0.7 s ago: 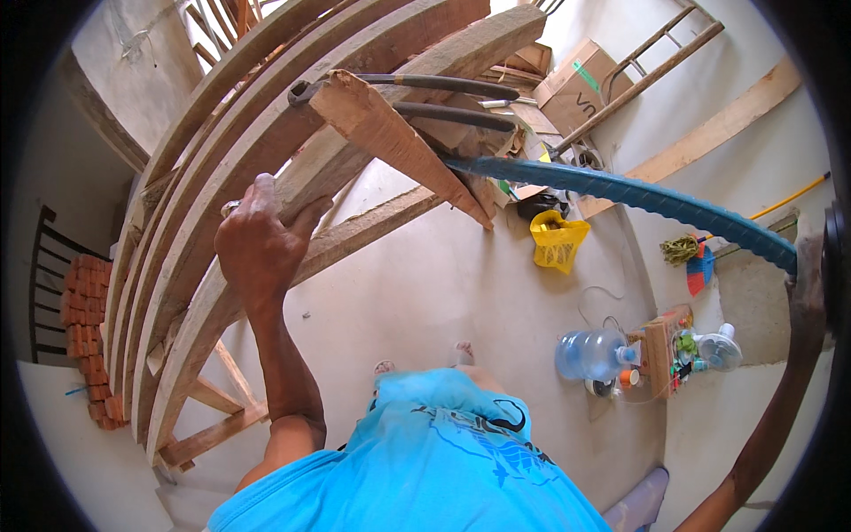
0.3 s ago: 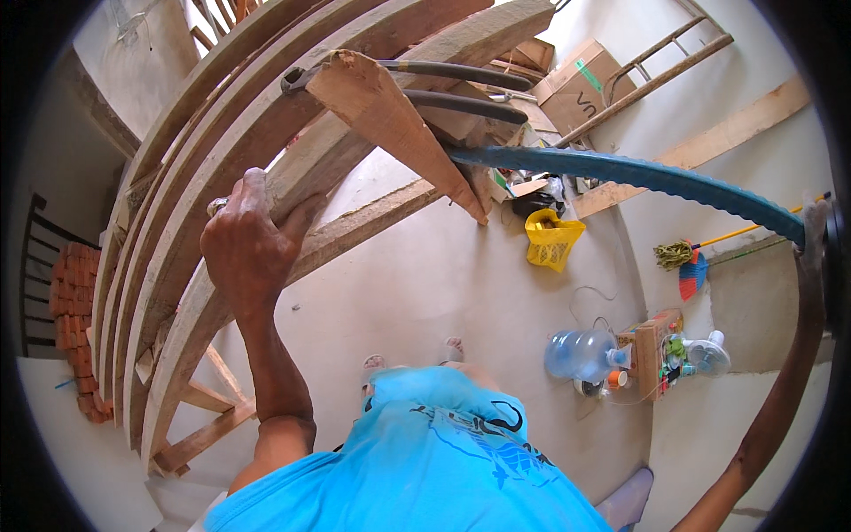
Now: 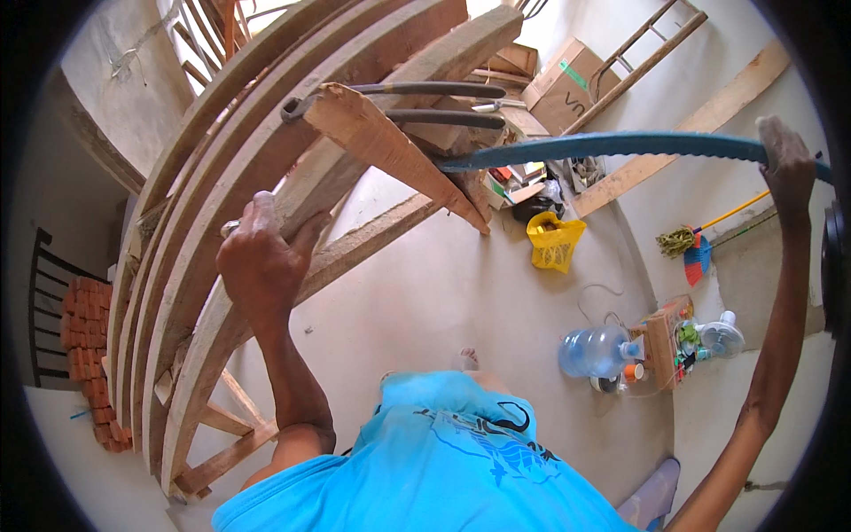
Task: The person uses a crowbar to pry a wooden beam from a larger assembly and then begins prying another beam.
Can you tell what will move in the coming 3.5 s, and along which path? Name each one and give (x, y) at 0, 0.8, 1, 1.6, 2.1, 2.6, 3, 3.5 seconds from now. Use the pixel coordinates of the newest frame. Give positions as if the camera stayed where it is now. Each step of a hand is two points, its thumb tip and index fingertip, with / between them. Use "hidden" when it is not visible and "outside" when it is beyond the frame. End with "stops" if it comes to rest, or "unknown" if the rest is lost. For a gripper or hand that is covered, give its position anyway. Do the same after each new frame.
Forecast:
blue rebar crowbar: (636, 142) (627, 258) (635, 223) (623, 179) (614, 179) (614, 255) (649, 211) (639, 181)
right hand: (776, 166)/(768, 128) (730, 321)/(738, 294) (757, 272)/(757, 241) (747, 199)/(742, 164) (741, 195)/(735, 163) (726, 318)/(727, 291) (820, 249)/(821, 246) unknown

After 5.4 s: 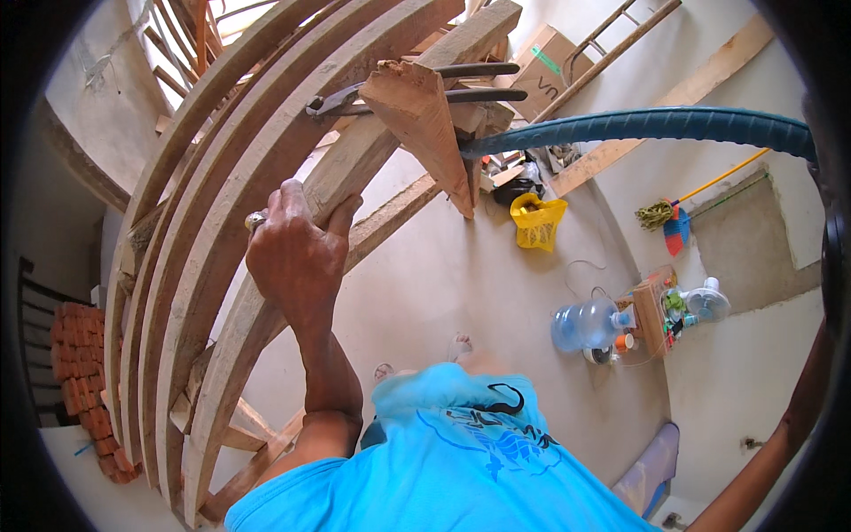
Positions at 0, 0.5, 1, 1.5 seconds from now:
left hand: (347, 202)/(300, 202) (339, 204)/(291, 202) (337, 205)/(283, 198) (335, 206)/(285, 198)

